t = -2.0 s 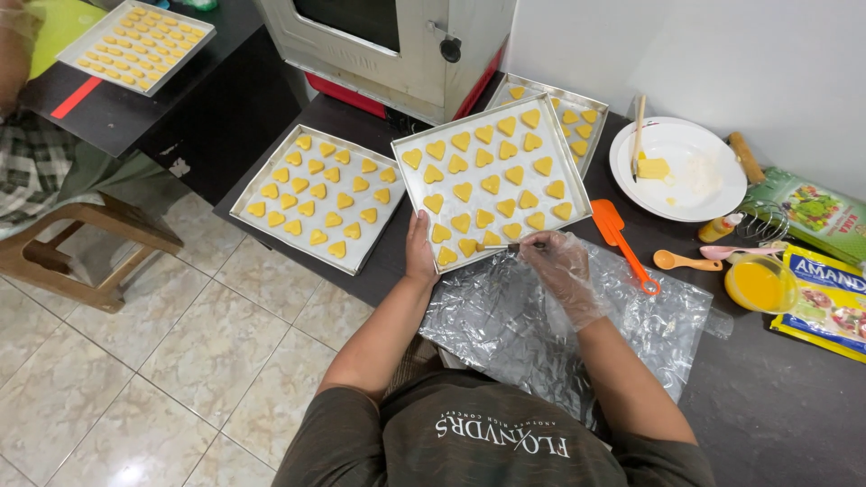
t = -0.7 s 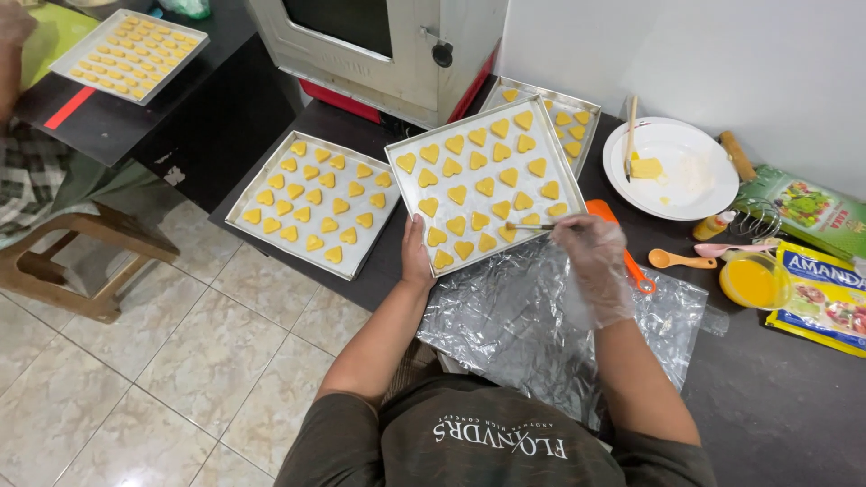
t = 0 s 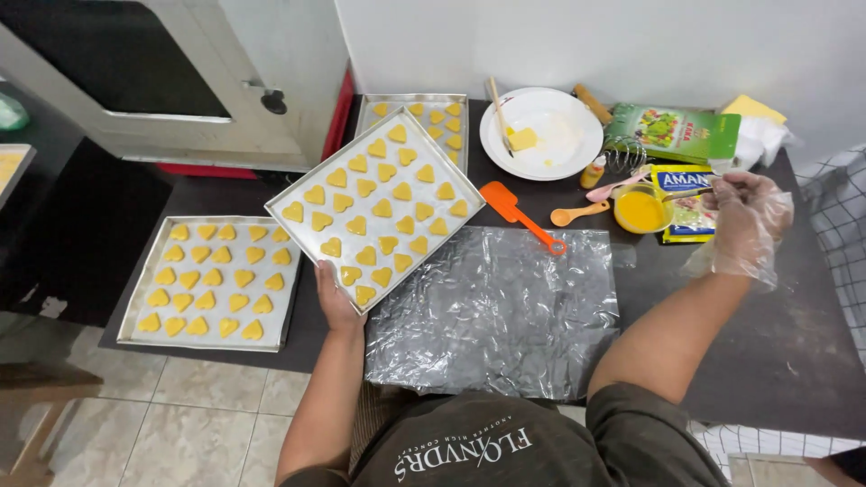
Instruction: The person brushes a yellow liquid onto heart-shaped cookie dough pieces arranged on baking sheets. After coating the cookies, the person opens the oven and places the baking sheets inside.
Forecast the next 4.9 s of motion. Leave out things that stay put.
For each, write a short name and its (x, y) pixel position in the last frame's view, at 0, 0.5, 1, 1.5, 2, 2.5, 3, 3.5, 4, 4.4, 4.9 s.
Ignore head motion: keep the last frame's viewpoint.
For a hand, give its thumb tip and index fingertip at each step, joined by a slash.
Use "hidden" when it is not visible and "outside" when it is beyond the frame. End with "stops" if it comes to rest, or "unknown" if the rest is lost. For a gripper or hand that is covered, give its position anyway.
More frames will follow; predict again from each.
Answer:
small thin pastry brush: (694, 192) (674, 195) (676, 192) (690, 191) (690, 189) (688, 190) (690, 186) (486, 190) (432, 248) (429, 253) (435, 247)
right hand: (722, 178)/(731, 177) (680, 180)/(683, 178) (688, 177)/(690, 172) (712, 183)/(707, 176) (707, 171)/(713, 175) (711, 173)/(712, 176) (719, 166)/(723, 163) (518, 181)/(528, 177) (441, 240)/(440, 229) (436, 245)/(436, 234) (444, 239)/(443, 226)

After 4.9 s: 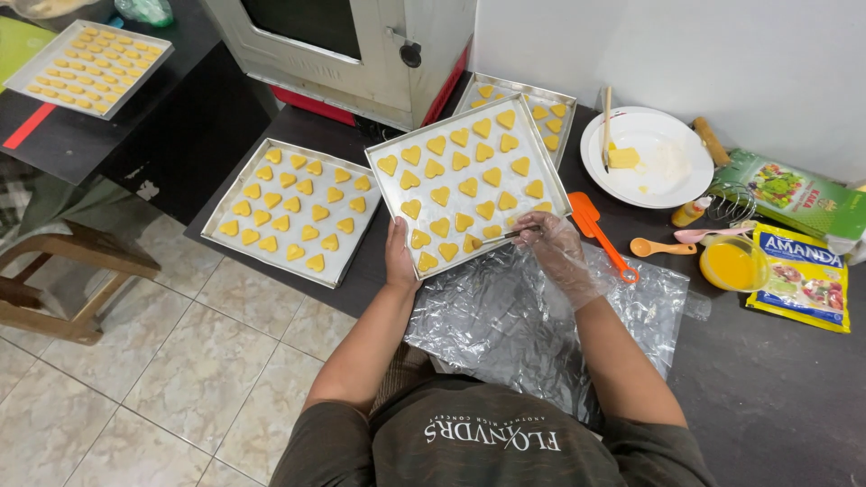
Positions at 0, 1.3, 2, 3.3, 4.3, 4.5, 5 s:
small thin pastry brush: (507, 235) (525, 223) (796, 254) (764, 229) (524, 225) (530, 224) (521, 226)
right hand: (519, 230)/(521, 217) (539, 220)/(541, 209) (835, 244)/(850, 242) (814, 218)/(833, 213) (541, 217)/(543, 207) (547, 217)/(548, 206) (536, 220)/(540, 209)

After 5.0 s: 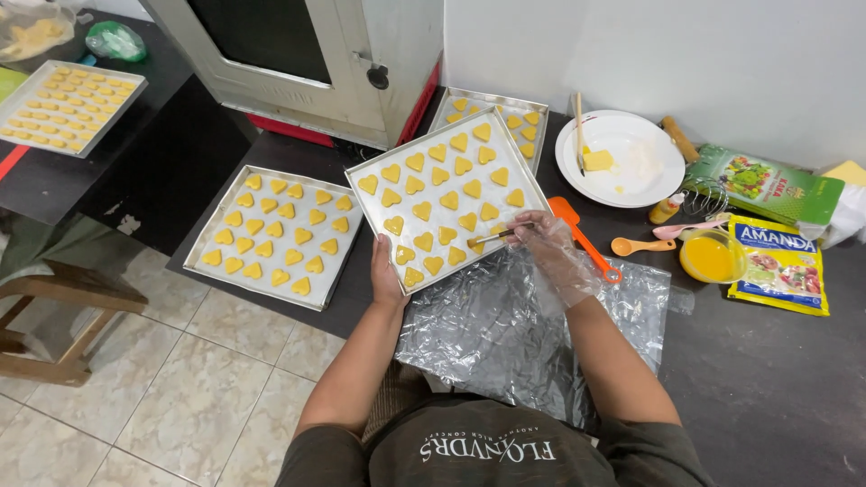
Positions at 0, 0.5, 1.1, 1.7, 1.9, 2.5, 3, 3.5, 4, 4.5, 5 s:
small thin pastry brush: (501, 234) (513, 231) (511, 234) (559, 206) (689, 193) (761, 252) (742, 246) (757, 246) (770, 243) (761, 243) (777, 238)
right hand: (514, 228)/(517, 217) (529, 224)/(530, 213) (528, 226)/(529, 213) (586, 201)/(595, 185) (739, 196)/(756, 188) (782, 245)/(787, 239) (758, 243)/(756, 234) (777, 235)/(783, 235) (798, 238)/(803, 236) (783, 231)/(786, 234) (818, 230)/(817, 232)

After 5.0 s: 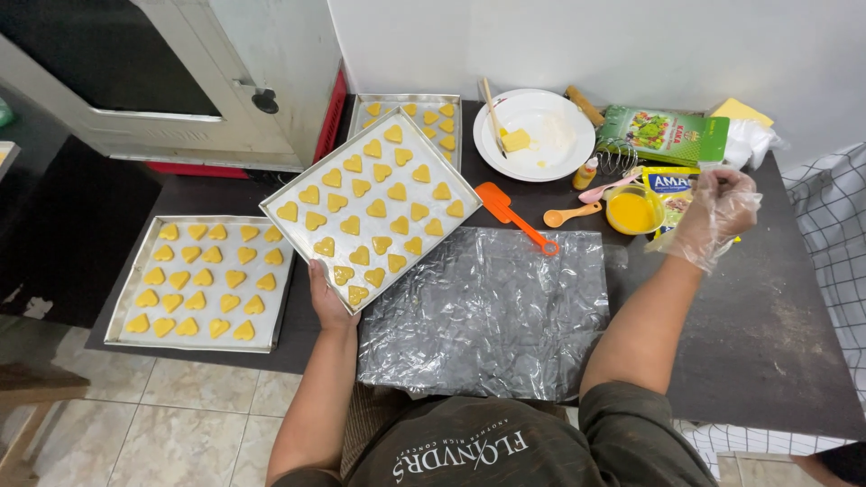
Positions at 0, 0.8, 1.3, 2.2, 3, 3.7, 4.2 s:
small thin pastry brush: (683, 185) (464, 220) (466, 217) (465, 219) (473, 217) (470, 217) (620, 163)
right hand: (714, 171)/(714, 173) (478, 210)/(479, 197) (477, 210)/(478, 198) (477, 210)/(476, 198) (489, 208)/(487, 196) (485, 206)/(483, 194) (652, 152)/(659, 149)

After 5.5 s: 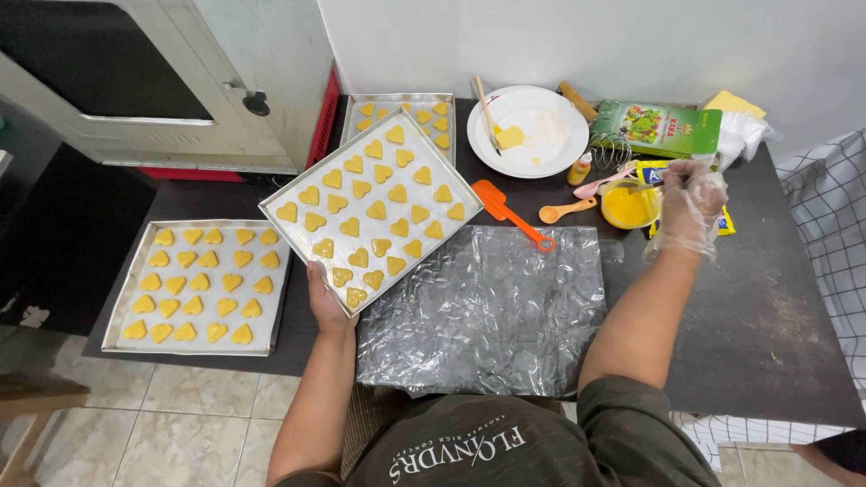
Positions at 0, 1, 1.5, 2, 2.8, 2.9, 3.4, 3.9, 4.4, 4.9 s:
small thin pastry brush: (659, 185) (662, 187) (670, 187) (670, 177) (484, 205) (484, 205) (490, 206) (499, 198) (494, 201) (488, 206)
right hand: (669, 172)/(670, 167) (685, 171)/(691, 172) (695, 172)/(696, 175) (693, 163)/(705, 162) (503, 196)/(504, 184) (502, 196)/(504, 185) (509, 197)/(509, 186) (519, 187)/(519, 176) (513, 191)/(513, 181) (507, 196)/(505, 184)

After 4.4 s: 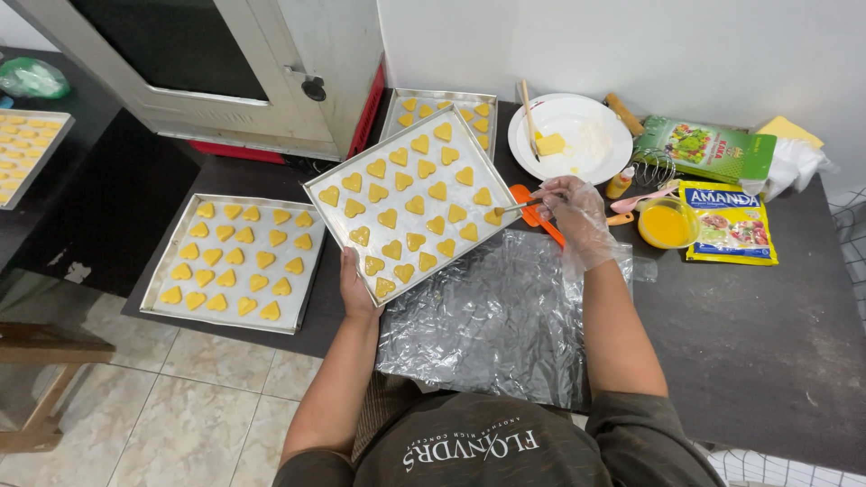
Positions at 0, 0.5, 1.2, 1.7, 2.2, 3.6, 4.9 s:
small thin pastry brush: (526, 204) (520, 209) (652, 181) (699, 213) (690, 206) (708, 209) (520, 208)
right hand: (547, 196)/(549, 186) (540, 200)/(540, 188) (671, 181)/(680, 169) (712, 202)/(717, 201) (696, 199)/(696, 196) (730, 197)/(730, 198) (539, 201)/(542, 190)

